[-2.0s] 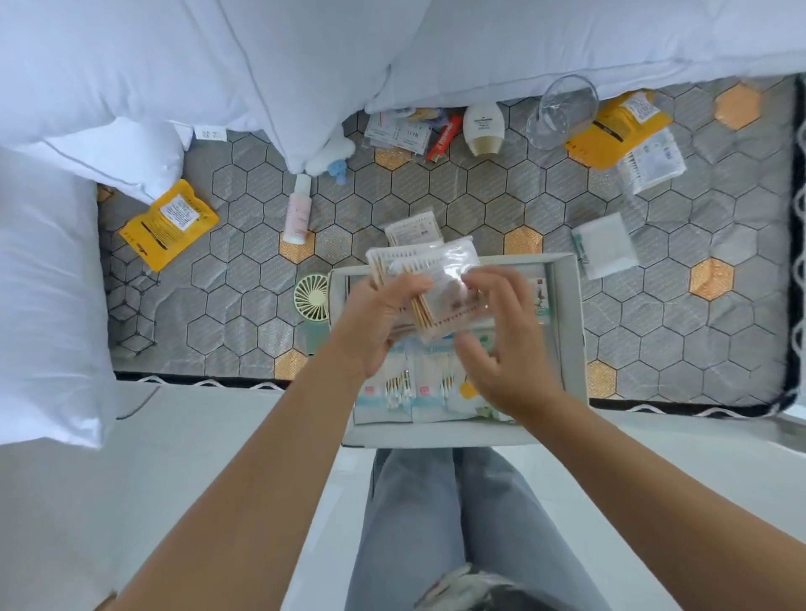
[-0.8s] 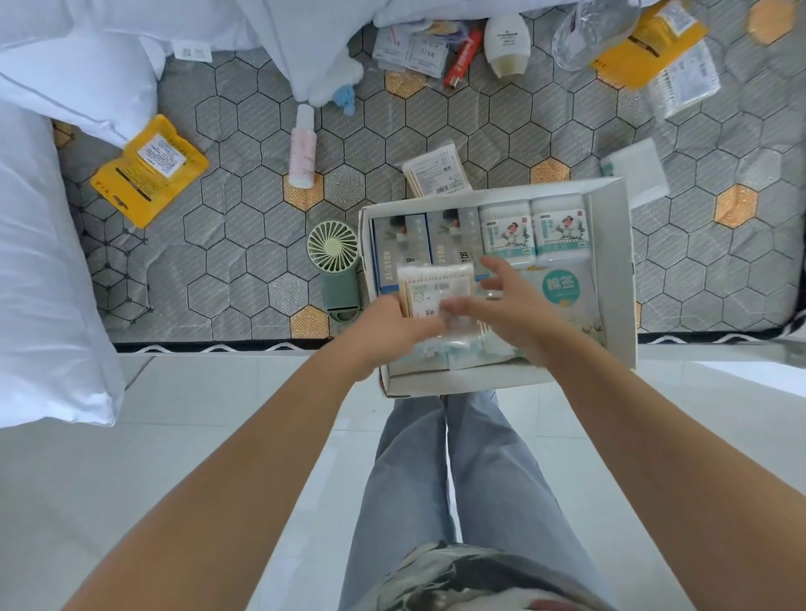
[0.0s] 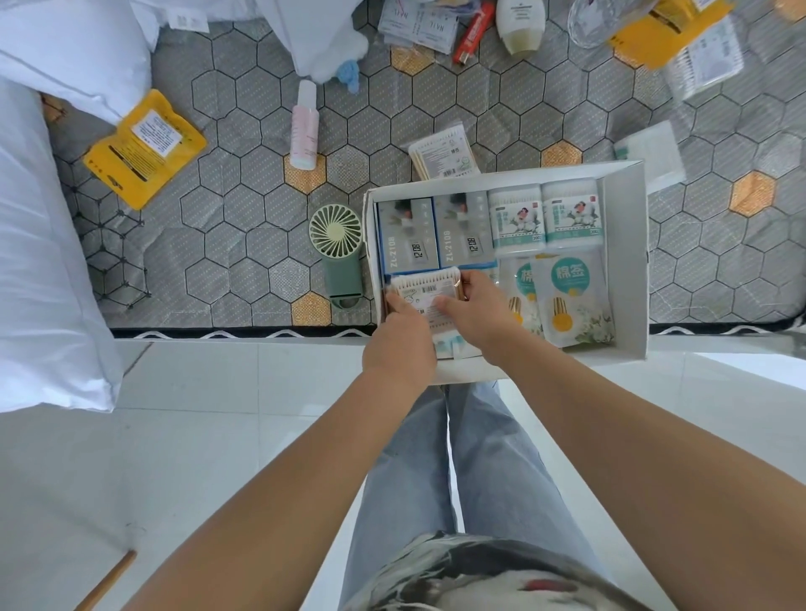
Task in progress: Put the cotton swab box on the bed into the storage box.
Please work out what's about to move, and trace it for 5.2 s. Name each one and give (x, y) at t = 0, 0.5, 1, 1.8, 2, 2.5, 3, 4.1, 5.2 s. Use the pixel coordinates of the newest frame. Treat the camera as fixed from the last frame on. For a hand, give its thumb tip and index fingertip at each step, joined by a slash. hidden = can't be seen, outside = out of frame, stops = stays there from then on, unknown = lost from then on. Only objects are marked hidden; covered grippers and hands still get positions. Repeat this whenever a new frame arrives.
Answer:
clear pack of cotton swabs: (427, 297) (485, 289) stops
clear pack of cotton swabs: (443, 155) (443, 155) (443, 155) (443, 155) (443, 155) (454, 148) (440, 171) (644, 106) (643, 66)
left hand: (418, 333)/(383, 279) (450, 331)/(435, 283) (441, 356)/(433, 286) (451, 339)/(447, 283) (455, 294)/(451, 262) (457, 134)/(453, 103) (457, 188)/(463, 122) (656, 68)/(648, 87) (635, 31)/(642, 51)
right hand: (438, 294)/(445, 279) (498, 285)/(504, 270) (497, 284)/(494, 276) (472, 290)/(525, 248) (482, 271)/(507, 228) (501, 111)/(504, 79) (520, 123)/(517, 118) (678, 84)/(719, 49) (723, 61)/(705, 82)

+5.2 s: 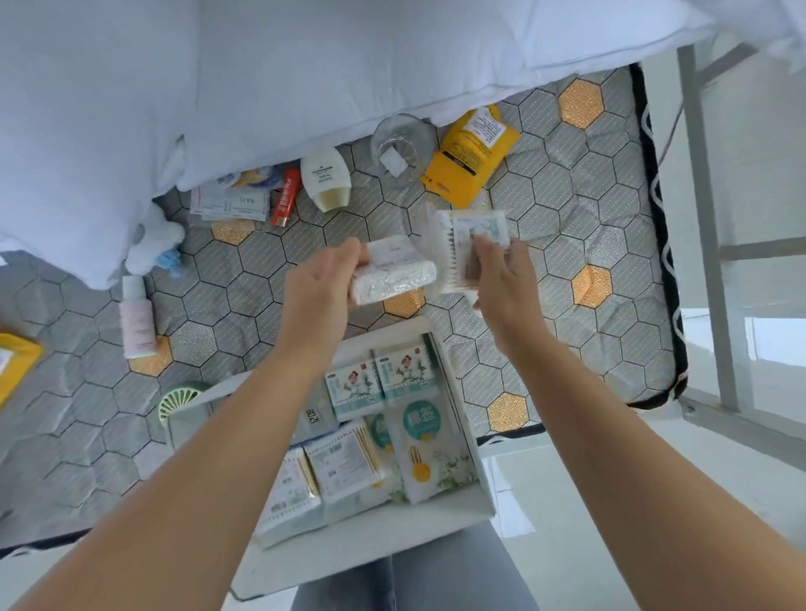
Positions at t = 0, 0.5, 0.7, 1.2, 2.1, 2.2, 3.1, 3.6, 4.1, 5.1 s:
clear pack of cotton swabs: (392, 268) (327, 417) (349, 469) (402, 440) (405, 431) (403, 432) (412, 442) stops
clear pack of cotton swabs: (470, 248) (445, 399) (464, 443) (445, 488) (440, 502) (433, 498) (268, 505) (255, 505) stops
white and teal cotton swab box: (482, 282) (482, 282) (482, 282) (482, 282) (482, 282) (482, 282) (482, 282) (482, 282) (480, 279) (487, 314)
left hand: (368, 247)/(383, 259) (321, 429)/(274, 363) (346, 469)/(323, 435) (384, 433)/(382, 417) (393, 461)/(394, 407) (390, 465)/(390, 410) (263, 555)/(256, 494) (343, 513)/(305, 436) (445, 362)/(444, 323) (492, 357)/(450, 315)
right hand: (481, 232)/(480, 242) (451, 397)/(460, 398) (465, 446)/(488, 445) (442, 487)/(467, 484) (438, 497)/(462, 501) (433, 494)/(457, 492) (310, 507)/(319, 516) (348, 457)/(337, 468) (472, 321)/(470, 313) (479, 323)/(516, 260)

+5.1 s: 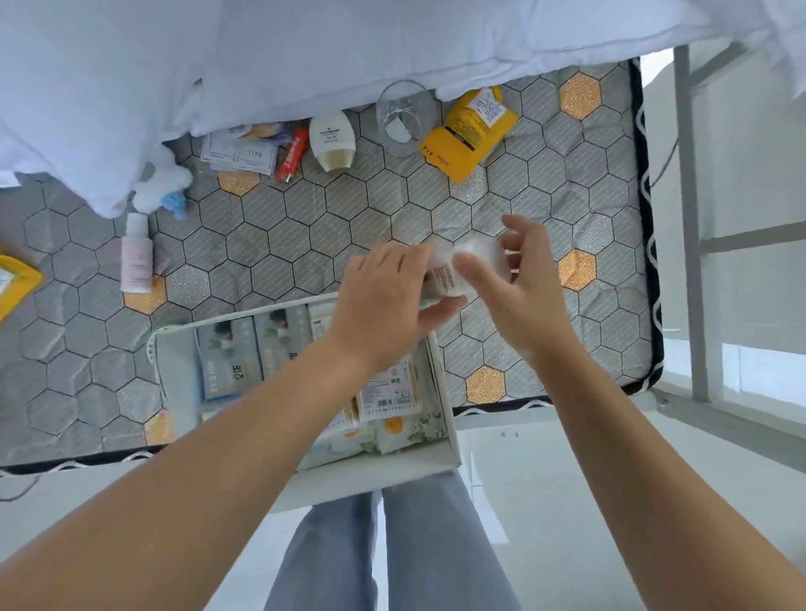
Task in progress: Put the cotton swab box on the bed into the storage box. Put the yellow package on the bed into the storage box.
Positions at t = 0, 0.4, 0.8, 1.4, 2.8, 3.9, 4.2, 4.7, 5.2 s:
white and teal cotton swab box: (469, 267) (387, 320) stops
yellow pouch with clear window: (469, 132) (469, 132) (469, 132) (469, 132) (458, 135) (120, 309) (91, 351) (36, 366) (41, 338)
yellow pouch with white label: (14, 282) (14, 282) (14, 282) (14, 282) (14, 282) (14, 282) (14, 282) (14, 282) (49, 283)
left hand: (466, 293)/(432, 258) (379, 332)/(378, 354) (389, 315)/(375, 345) (361, 254)/(360, 252) (380, 209)/(379, 199) (80, 294)/(74, 295) (30, 342)/(47, 335) outside (30, 302)/outside
right hand: (455, 251)/(497, 208) (377, 324)/(400, 298) (387, 335)/(394, 307) (409, 267)/(408, 249) (458, 183)/(445, 172) (112, 305)/(114, 296) (76, 341)/(82, 336) (32, 354)/(28, 351) (34, 326)/(39, 324)

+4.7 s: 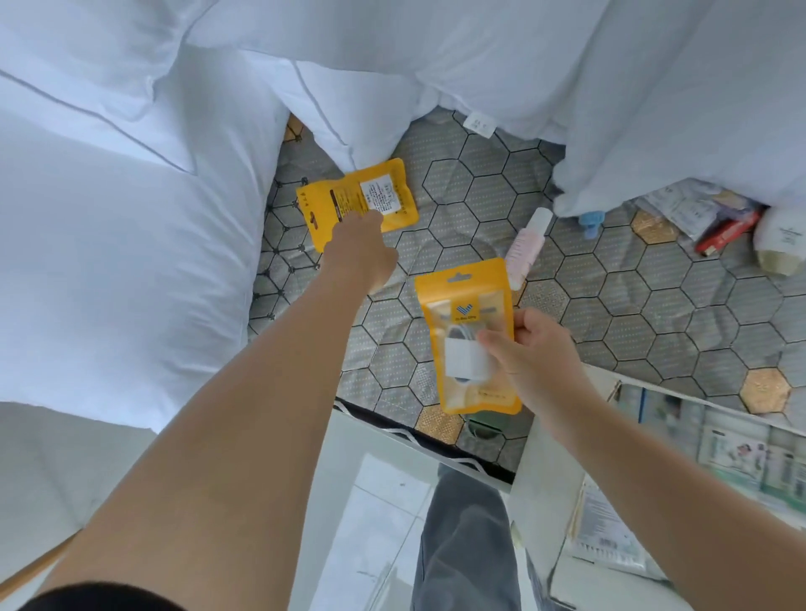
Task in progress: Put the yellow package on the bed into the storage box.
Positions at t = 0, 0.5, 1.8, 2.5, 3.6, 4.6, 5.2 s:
yellow pouch with clear window: (469, 338) (468, 302) outside outside outside outside (767, 578)
yellow pouch with white label: (358, 202) (387, 216) (779, 535) (711, 567) (695, 523) (680, 518) (665, 513)
left hand: (384, 243)/(375, 215) (395, 237)/(355, 202) outside (728, 583)/(750, 553) (719, 555)/(720, 478) (701, 567)/(712, 487) (697, 562)/(688, 457)
right hand: (479, 327)/(483, 324) (476, 293)/(481, 293) outside outside outside (796, 552)/(786, 548) (714, 534)/(704, 477)

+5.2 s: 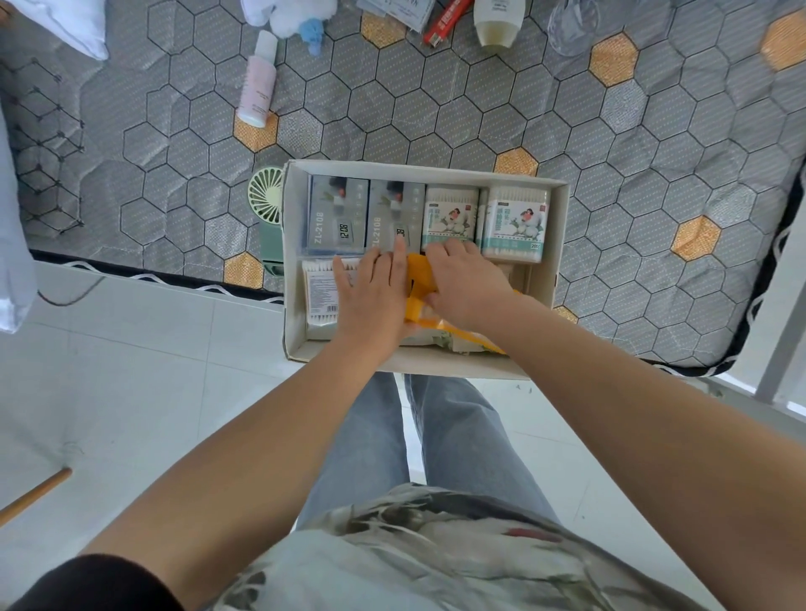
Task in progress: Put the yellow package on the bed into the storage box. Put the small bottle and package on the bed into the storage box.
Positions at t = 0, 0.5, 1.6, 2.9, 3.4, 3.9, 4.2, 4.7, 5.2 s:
yellow pouch with clear window: (451, 302) (455, 318) (469, 333) (440, 299) (434, 287) (434, 293) (424, 281) stops
yellow pouch with white label: (414, 290) (413, 287) (431, 338) hidden hidden hidden hidden hidden hidden
left hand: (427, 315)/(396, 228) (426, 308)/(403, 246) (433, 321)/(441, 315) (400, 295)/(399, 239) (403, 277)/(398, 230) (402, 245)/(399, 198) (379, 137)/(378, 112) (257, 118)/(241, 99) (270, 104)/(245, 72)
right hand: (428, 287)/(426, 246) (425, 296)/(419, 281) (461, 330)/(472, 306) (430, 339)/(442, 264) (442, 316)/(435, 249) (442, 306)/(450, 243) (409, 197)/(417, 132) (289, 134)/(295, 103) (289, 123)/(294, 103)

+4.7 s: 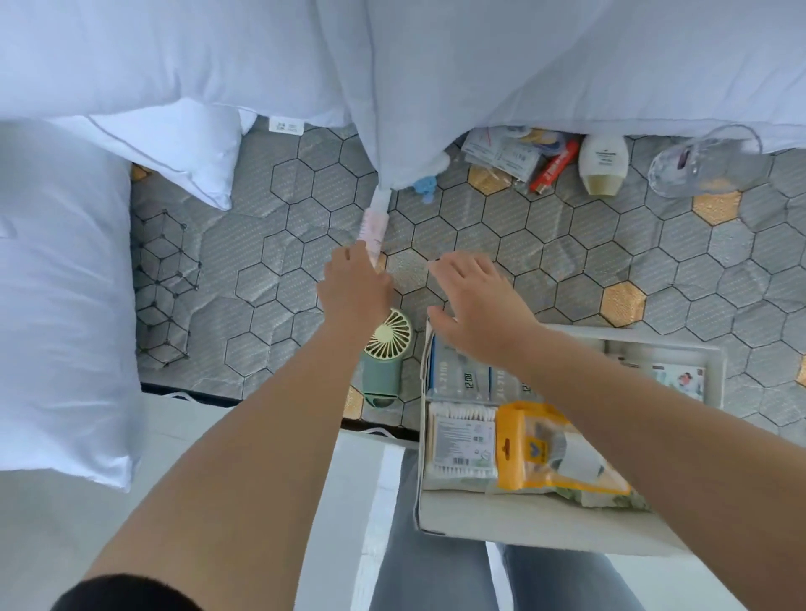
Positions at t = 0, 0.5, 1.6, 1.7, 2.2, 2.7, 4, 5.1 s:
small pink bottle with white cap: (374, 224) (376, 220) (558, 227) (559, 228) (572, 233) (680, 331) (681, 447) hidden
small clear plastic packets: (506, 151) (506, 151) (507, 148) (506, 150) (518, 164) (586, 264) (611, 484) (617, 457)
left hand: (379, 270)/(361, 249) (381, 246)/(357, 217) (530, 139)/(508, 168) (528, 126)/(501, 163) (510, 169)/(504, 175) (571, 263)/(589, 263) (599, 470)/(607, 472) (580, 460)/(574, 449)
right hand: (431, 301)/(430, 266) (419, 281)/(417, 257) (555, 211)/(558, 216) (554, 213)/(558, 216) (567, 216)/(570, 219) (668, 313)/(675, 320) (685, 480)/(674, 441) (664, 491)/(685, 479)

